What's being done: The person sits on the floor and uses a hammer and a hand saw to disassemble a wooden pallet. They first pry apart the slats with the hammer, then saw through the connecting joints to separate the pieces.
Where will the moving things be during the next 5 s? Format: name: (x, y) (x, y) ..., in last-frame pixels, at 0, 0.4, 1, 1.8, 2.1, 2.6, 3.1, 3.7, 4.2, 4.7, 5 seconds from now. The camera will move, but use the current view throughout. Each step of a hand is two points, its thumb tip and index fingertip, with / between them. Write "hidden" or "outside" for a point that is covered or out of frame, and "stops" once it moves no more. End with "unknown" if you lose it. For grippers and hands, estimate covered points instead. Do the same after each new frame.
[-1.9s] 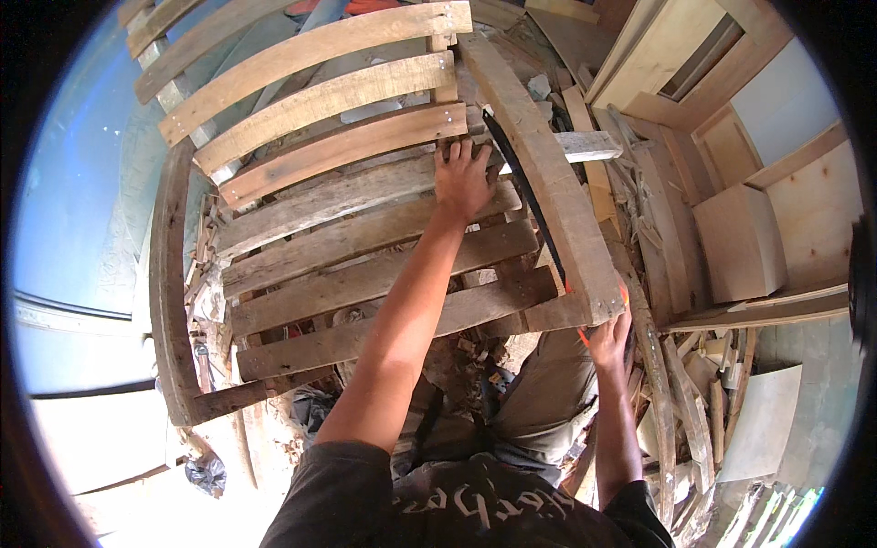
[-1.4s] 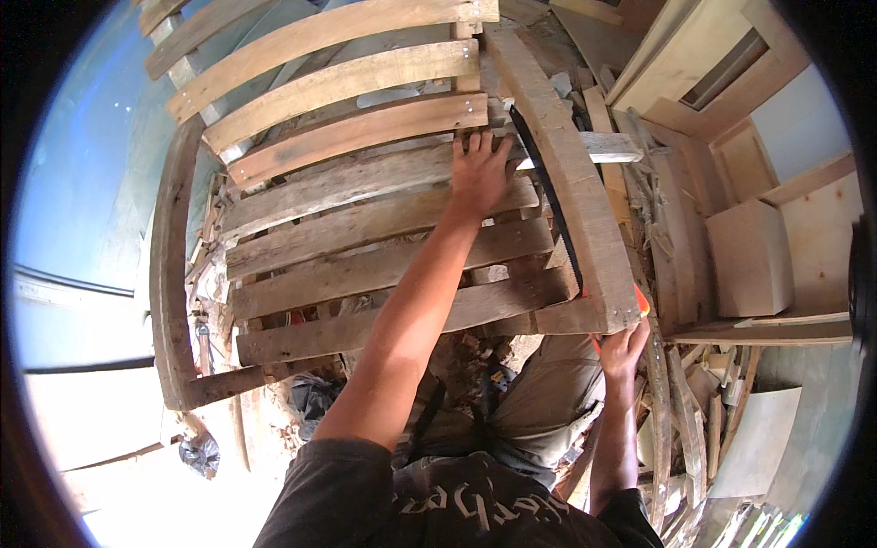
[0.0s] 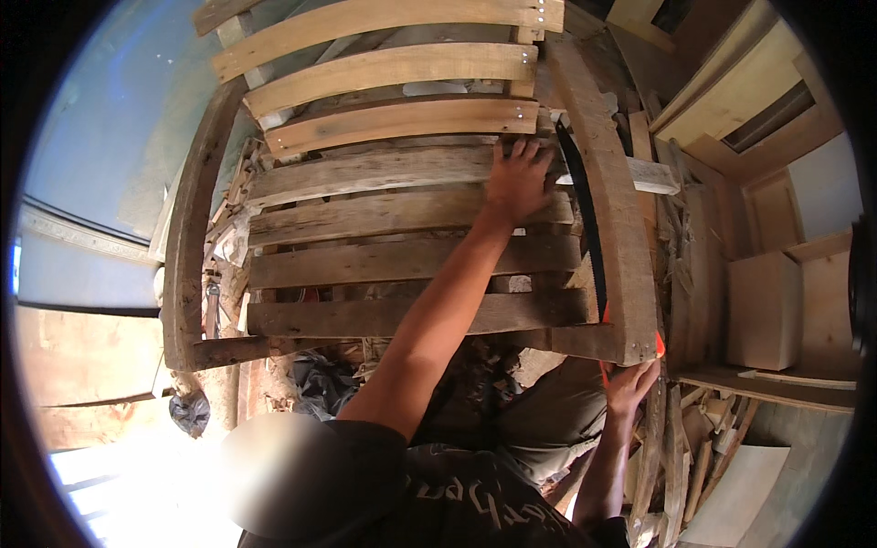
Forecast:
hand saw with orange handle: (593, 247) (595, 246) (592, 257) (591, 238) (594, 240) (666, 280) (696, 314) (627, 360) (652, 360) (722, 349) (742, 357)
long weathered gray plank: (459, 164) (462, 165) (466, 165) (465, 163) (472, 167) (470, 164) (479, 165) (444, 162) (440, 113) (206, 100) (209, 124)
left hand: (556, 175)/(549, 148) (558, 176)/(555, 149) (558, 174)/(546, 144) (554, 175)/(545, 146) (561, 178)/(550, 149) (558, 178)/(544, 143) (536, 175)/(521, 130) (517, 188)/(500, 138) (506, 163)/(491, 95) (221, 146)/(193, 56) (190, 175)/(175, 79)
right hand: (646, 356)/(637, 336) (652, 357)/(638, 337) (648, 370)/(627, 346) (631, 359)/(637, 337) (639, 372)/(647, 358) (677, 389)/(647, 362) (667, 371)/(659, 374) (613, 374)/(625, 360) (641, 375)/(642, 374) (703, 392)/(697, 385) (715, 422)/(696, 424)

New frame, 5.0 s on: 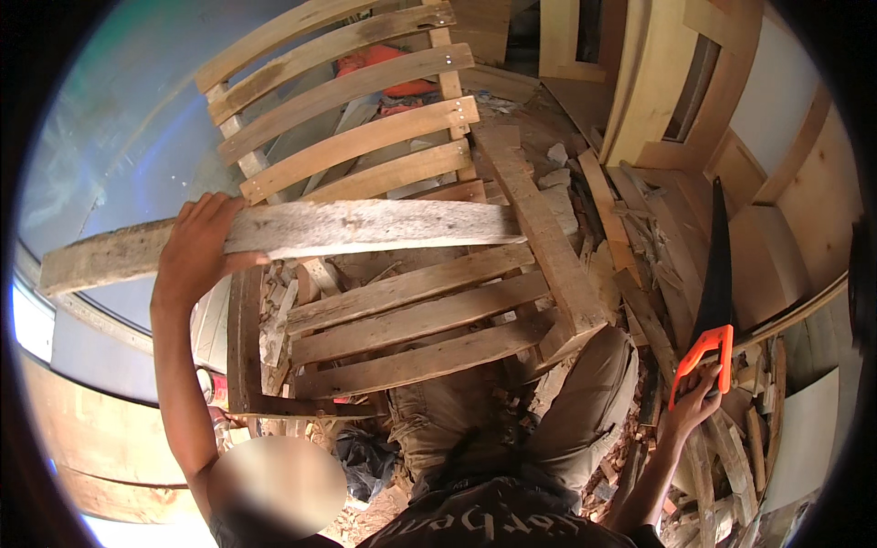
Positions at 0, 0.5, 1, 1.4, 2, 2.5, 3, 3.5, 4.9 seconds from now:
hand saw with orange handle: (715, 301) (718, 300) (707, 292) (709, 290) (628, 256) (541, 329) (545, 323) (551, 327) (493, 375)
long weathered gray plank: (267, 232) (251, 268) (224, 246) (402, 207) (448, 225) (441, 249) (432, 256) (451, 219) (394, 285)
left hand: (259, 263)/(239, 201) (217, 306)/(200, 247) (180, 303)/(154, 244) (394, 239)/(361, 184) (487, 244)/(445, 201) (472, 267)/(437, 235) (454, 210)/(435, 256) (439, 174)/(423, 217) (403, 239)/(388, 277)
right hand: (716, 367)/(700, 379) (720, 384)/(697, 391) (717, 378)/(695, 383) (716, 385)/(695, 386) (659, 376)/(640, 388) (569, 471)/(586, 461) (577, 439)/(586, 451) (578, 484)/(569, 500) (499, 515)/(516, 523)

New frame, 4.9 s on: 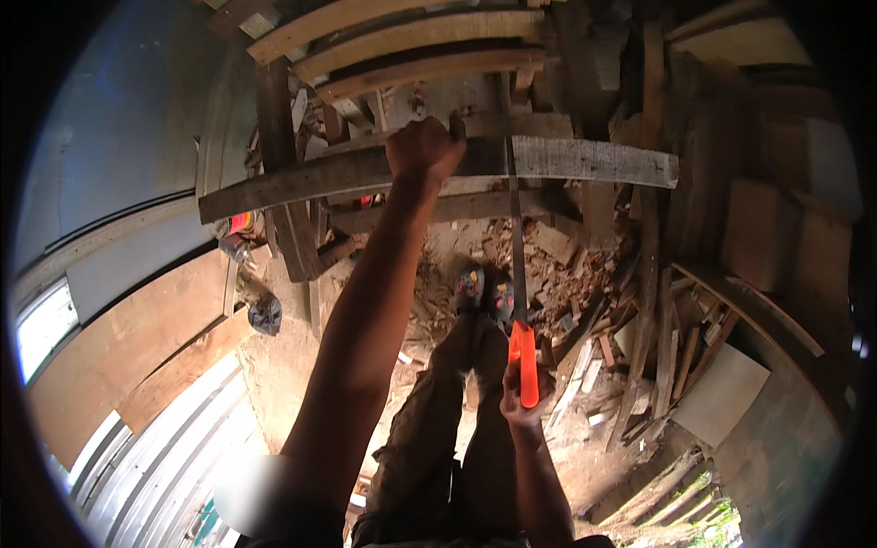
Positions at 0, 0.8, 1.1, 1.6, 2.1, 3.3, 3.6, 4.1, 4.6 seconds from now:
hand saw with orange handle: (518, 260) (532, 251) (524, 241) (521, 229) (517, 292) (537, 285) (531, 287) (524, 273) (529, 274)
long weathered gray plank: (441, 158) (446, 168) (443, 168) (440, 171) (442, 174) (436, 177) (437, 168) (441, 172) (431, 176)
left hand: (456, 116)/(434, 144) (456, 130)/(438, 157) (457, 125)/(437, 133) (454, 130)/(440, 148) (455, 133)/(443, 150) (454, 131)/(444, 151) (455, 130)/(440, 145) (454, 132)/(436, 148) (469, 139)/(449, 127)
right hand: (506, 366)/(514, 373) (526, 352)/(534, 365) (521, 336)/(531, 353) (522, 328)/(525, 340) (513, 387)/(514, 392) (528, 387)/(529, 377) (519, 391)/(520, 395) (523, 361)/(521, 366) (523, 390)/(539, 362)

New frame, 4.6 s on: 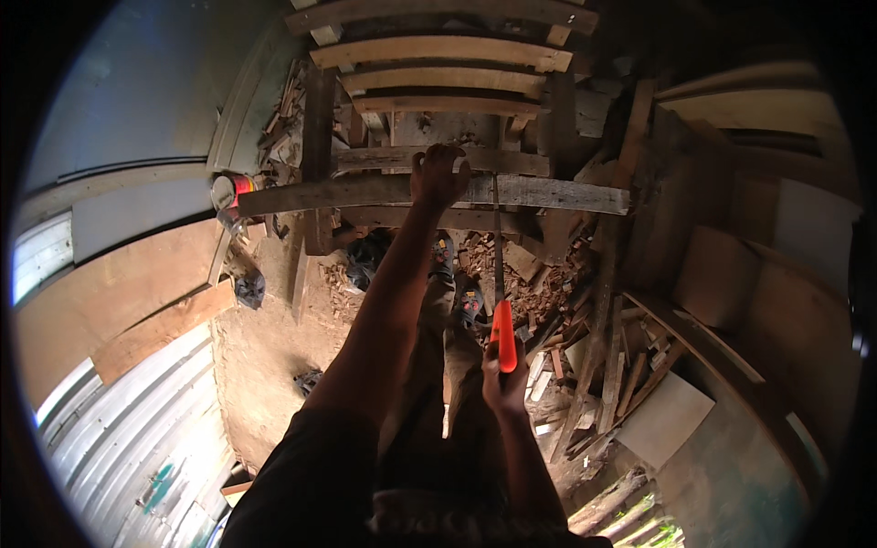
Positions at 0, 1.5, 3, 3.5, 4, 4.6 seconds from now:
hand saw with orange handle: (499, 271) (511, 259) (506, 246) (506, 263) (494, 274) (501, 286)
left hand: (471, 167)/(457, 154) (465, 218)/(447, 180) (463, 216)/(443, 176) (462, 213)/(443, 175) (449, 167)/(430, 191) (444, 171)/(429, 189)
right hand: (485, 354)/(498, 338) (517, 333)/(518, 348) (497, 326)/(498, 343) (497, 335)/(498, 350) (486, 353)/(486, 368) (488, 368)/(489, 386)

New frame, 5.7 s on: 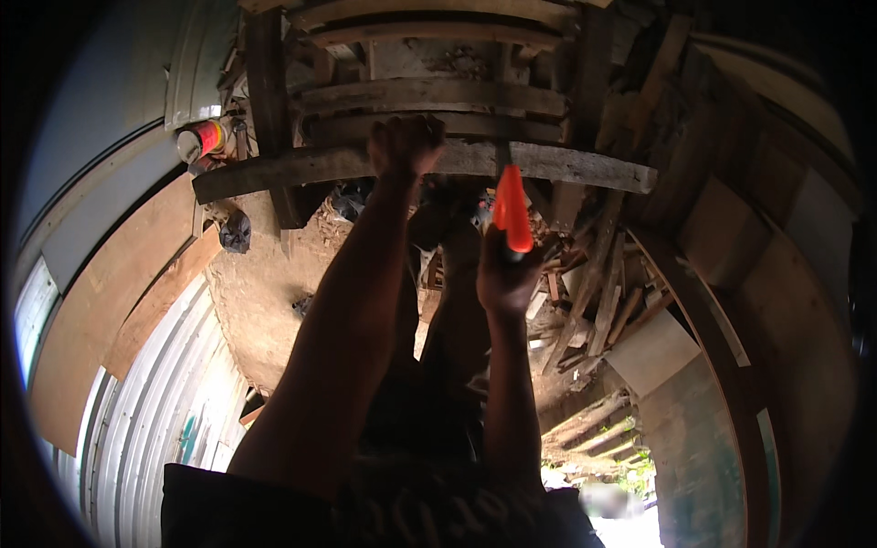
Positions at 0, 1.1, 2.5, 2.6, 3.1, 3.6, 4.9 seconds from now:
hand saw with orange handle: (504, 158) (511, 266) (513, 236) (503, 173) (503, 199) (500, 165) (480, 263)
left hand: (428, 126)/(419, 137) (430, 128)/(416, 146) (428, 126)/(415, 146) (428, 125)/(415, 145) (431, 125)/(416, 141) (427, 129)/(418, 143) (451, 111)/(430, 130)
right hand: (483, 255)/(490, 261) (499, 356)/(503, 343) (501, 339)/(504, 344) (493, 293)/(497, 299) (488, 297)/(490, 301) (487, 244)/(489, 252) (464, 344)/(468, 343)

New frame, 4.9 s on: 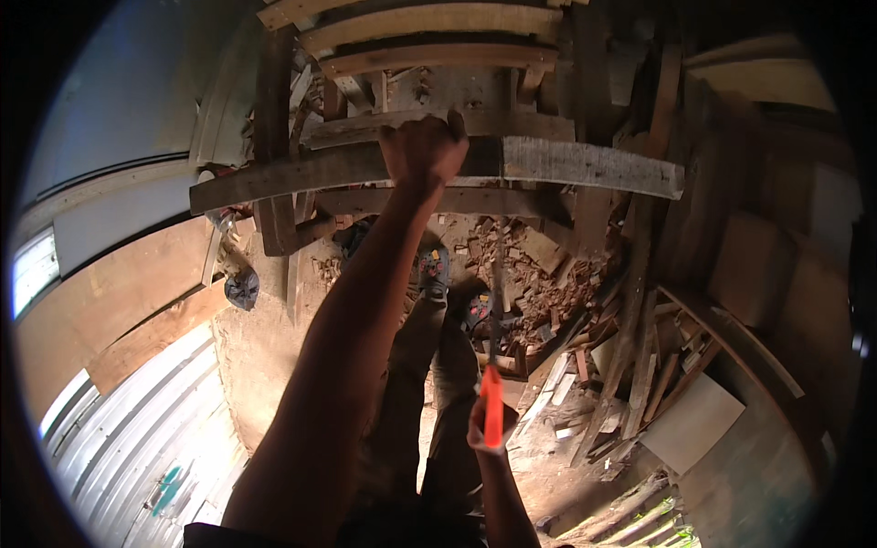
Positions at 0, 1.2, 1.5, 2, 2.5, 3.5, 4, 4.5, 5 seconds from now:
hand saw with orange handle: (495, 308) (506, 300) (511, 210) (508, 250) (508, 289) (511, 251) (515, 198) (508, 258) (521, 238)
left hand: (454, 113)/(435, 144) (447, 111)/(435, 128) (449, 112)/(436, 124) (444, 114)/(436, 141) (441, 111)/(433, 142) (448, 110)/(437, 139) (447, 108)/(437, 137) (448, 107)/(437, 133) (458, 96)/(434, 109)
right hand: (473, 409)/(478, 410) (487, 400)/(489, 399) (507, 312)/(507, 307) (494, 342)/(493, 346) (494, 374)/(497, 362) (502, 345)/(502, 338) (500, 307)/(499, 323) (477, 347)/(484, 354) (499, 363)/(505, 364)

